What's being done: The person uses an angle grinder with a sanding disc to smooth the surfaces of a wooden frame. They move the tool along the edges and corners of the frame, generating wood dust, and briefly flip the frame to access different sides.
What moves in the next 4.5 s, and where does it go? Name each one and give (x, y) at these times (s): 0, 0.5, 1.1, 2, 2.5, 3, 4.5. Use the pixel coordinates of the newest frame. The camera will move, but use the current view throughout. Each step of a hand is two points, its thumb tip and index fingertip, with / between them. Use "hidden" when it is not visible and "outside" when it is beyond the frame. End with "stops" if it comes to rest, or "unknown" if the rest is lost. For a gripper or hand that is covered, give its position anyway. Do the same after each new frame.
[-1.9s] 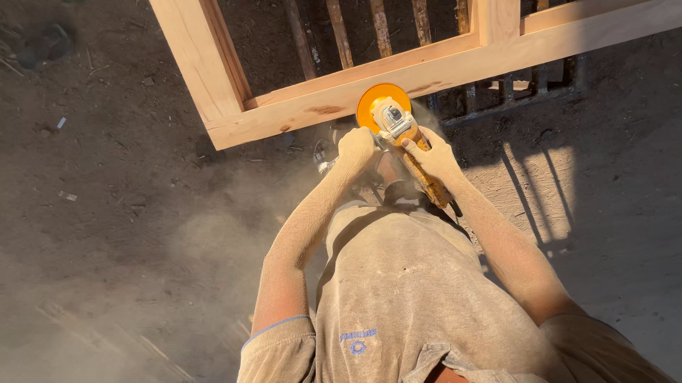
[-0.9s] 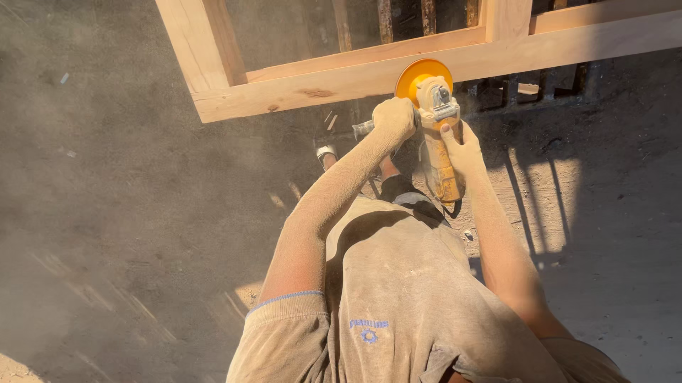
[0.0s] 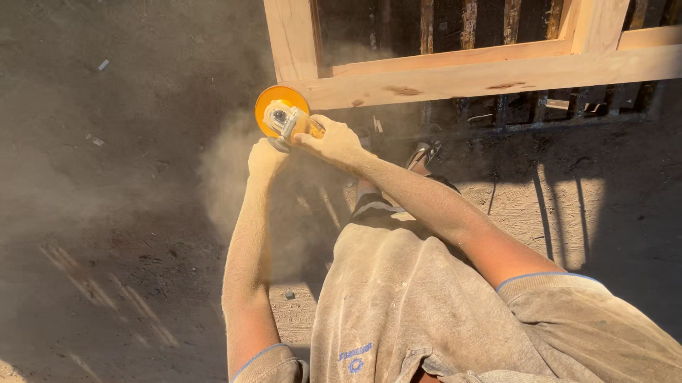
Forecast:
yellow angle grinder with sanding disc: (307, 130) (449, 116) (637, 118) (340, 116) (326, 3) outside (480, 134)
left hand: (288, 137)/(280, 146) (413, 121)/(406, 119) (603, 105)/(597, 104) (321, 135)/(315, 139) (300, 23)/(292, 30) (330, 12)/(323, 21) (457, 143)/(447, 146)
right hand: (296, 139)/(308, 120) (450, 115)/(461, 104) (655, 110)/(644, 111) (329, 126)/(351, 112) outside/(323, 1) outside (671, 320)/(679, 332)

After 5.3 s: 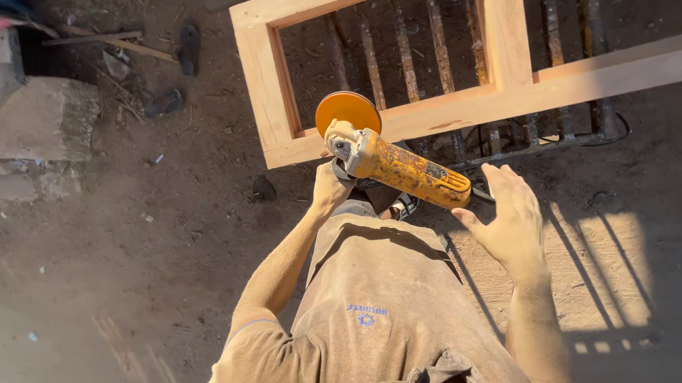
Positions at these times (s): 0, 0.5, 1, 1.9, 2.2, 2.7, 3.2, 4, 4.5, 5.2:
yellow angle grinder with sanding disc: (386, 161) (299, 128) (269, 52) (279, 35) (274, 32) (264, 37) (260, 40) (263, 43) (270, 35) (281, 89)
left hand: (359, 172)/(353, 168) (286, 146)/(286, 150) (251, 65)/(247, 74) (263, 64)/(264, 72) (262, 62)/(262, 71) (253, 68)/(256, 72) (250, 71)/(252, 75) (254, 73)/(256, 80) (264, 67)/(264, 74) (281, 126)/(281, 131)
right hand: (456, 212)/(490, 166) (284, 131)/(295, 116) (253, 46)/(270, 43) (265, 31)/(280, 34) (260, 27)/(277, 31) (249, 34)/(266, 35) (243, 36)/(259, 36) (247, 39)/(264, 41) (256, 31)/(272, 32) (259, 81)/(273, 81)

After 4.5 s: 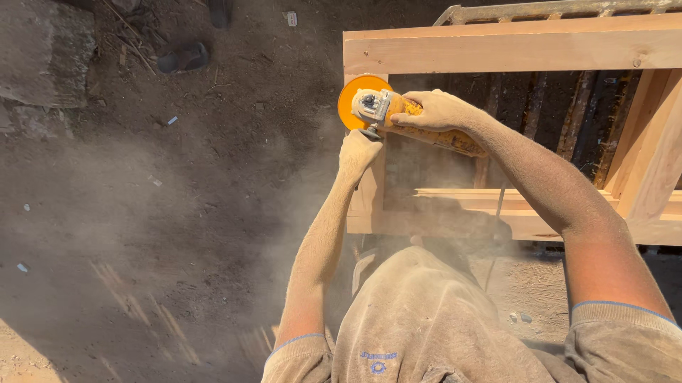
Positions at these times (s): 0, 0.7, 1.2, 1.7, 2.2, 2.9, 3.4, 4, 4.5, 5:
yellow angle grinder with sanding disc: (397, 112) (395, 179) (388, 114) (380, 108) (388, 117) (385, 150) (391, 112) (386, 211) (398, 178) (407, 117)
left hand: (376, 143)/(370, 144) (378, 208)/(372, 206) (365, 144)/(361, 148) (359, 147)/(356, 151) (367, 140)/(364, 141) (369, 176)/(365, 176) (366, 137)/(365, 141) (369, 231)/(362, 232) (378, 192)/(373, 195) (377, 142)/(372, 141)
right hand: (394, 123)/(400, 107) (391, 198)/(393, 176) (384, 126)/(391, 110) (378, 126)/(385, 112) (381, 129)/(387, 110) (380, 162)/(383, 141) (383, 122)/(390, 104) (381, 233)/(385, 211) (395, 193)/(398, 165) (404, 130)/(407, 108)

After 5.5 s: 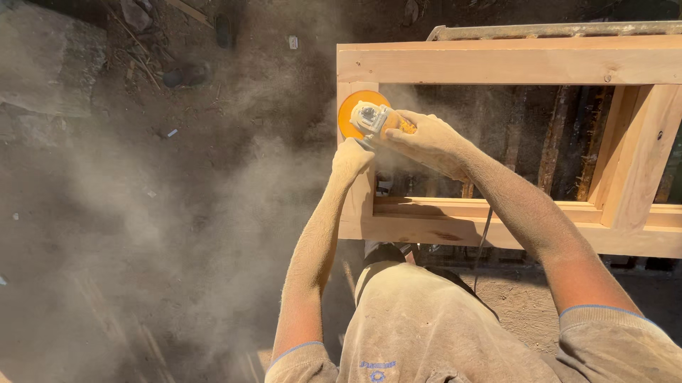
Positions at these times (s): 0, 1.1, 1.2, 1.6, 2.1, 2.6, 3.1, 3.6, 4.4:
yellow angle grinder with sanding disc: (392, 127) (386, 110) (390, 116) (398, 129) (402, 119) (404, 125) (396, 129) (389, 217) (509, 323)
left hand: (369, 145)/(366, 144) (364, 142)/(361, 149) (370, 141)/(367, 140) (375, 147)/(377, 145) (374, 148)/(376, 147) (376, 155)/(377, 151) (371, 151)/(370, 155) (366, 224)/(365, 226) (467, 317)/(462, 307)
right hand: (387, 131)/(388, 113) (382, 122)/(386, 107) (386, 125)/(390, 106) (392, 133)/(394, 110) (401, 130)/(401, 115) (404, 136)/(402, 121) (394, 143)/(393, 129) (393, 248)/(386, 224) (501, 335)/(506, 310)

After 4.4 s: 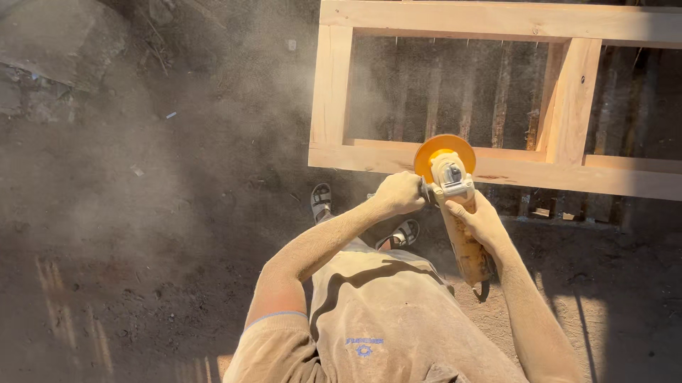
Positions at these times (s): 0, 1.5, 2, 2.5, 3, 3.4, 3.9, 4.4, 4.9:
yellow angle grinder with sanding disc: (456, 200) (314, 85) (291, 49) (308, 46) (315, 51) (318, 58) (310, 75) (307, 108) (304, 138)
left hand: (419, 198)/(416, 194) (297, 69)/(297, 67) (290, 44)/(289, 40) (300, 37)/(307, 32) (307, 44)/(311, 38) (310, 50)/(313, 46) (305, 66)/(307, 65) (303, 92)/(305, 89) (301, 120)/(306, 117)
right hand: (447, 205)/(455, 194) (301, 74)/(318, 93) (270, 19)/(300, 49) (290, 19)/(317, 46) (300, 18)/(326, 48) (300, 27)/(324, 60) (294, 39)/(318, 65) (292, 85)/(318, 111) (292, 114)/(313, 145)

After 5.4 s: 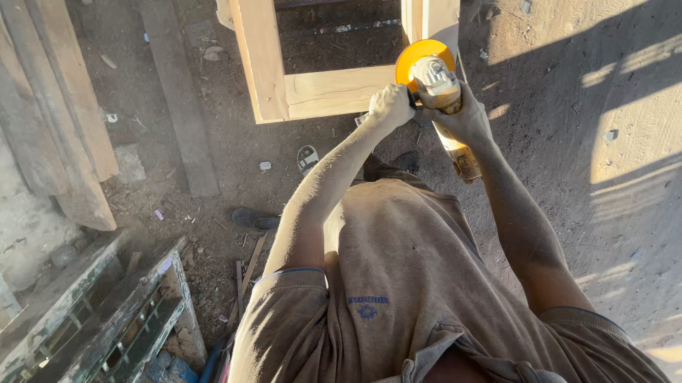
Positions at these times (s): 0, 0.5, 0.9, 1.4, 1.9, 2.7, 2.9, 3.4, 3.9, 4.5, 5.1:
yellow angle grinder with sanding disc: (441, 98) (342, 102) (371, 105) (424, 106) (428, 101) (341, 107) (352, 106) (413, 101) (457, 106) (329, 106) (327, 117)
left hand: (411, 109)/(403, 103) (322, 118)/(311, 120) (352, 118)/(341, 118) (396, 113)/(388, 111) (395, 109)/(390, 104) (325, 124)/(317, 126) (339, 120)/(327, 127) (390, 111)/(379, 112) (425, 110)/(420, 104) (313, 118)/(297, 122) (314, 131)/(309, 137)
right hand: (422, 115)/(453, 82) (323, 123)/(343, 84) (356, 122)/(376, 91) (409, 121)/(432, 91) (411, 117)/(437, 84) (330, 126)/(357, 100) (336, 125)/(351, 96) (401, 119)/(425, 84) (444, 117)/(462, 95) (317, 126)/(330, 88) (317, 130)/(333, 105)

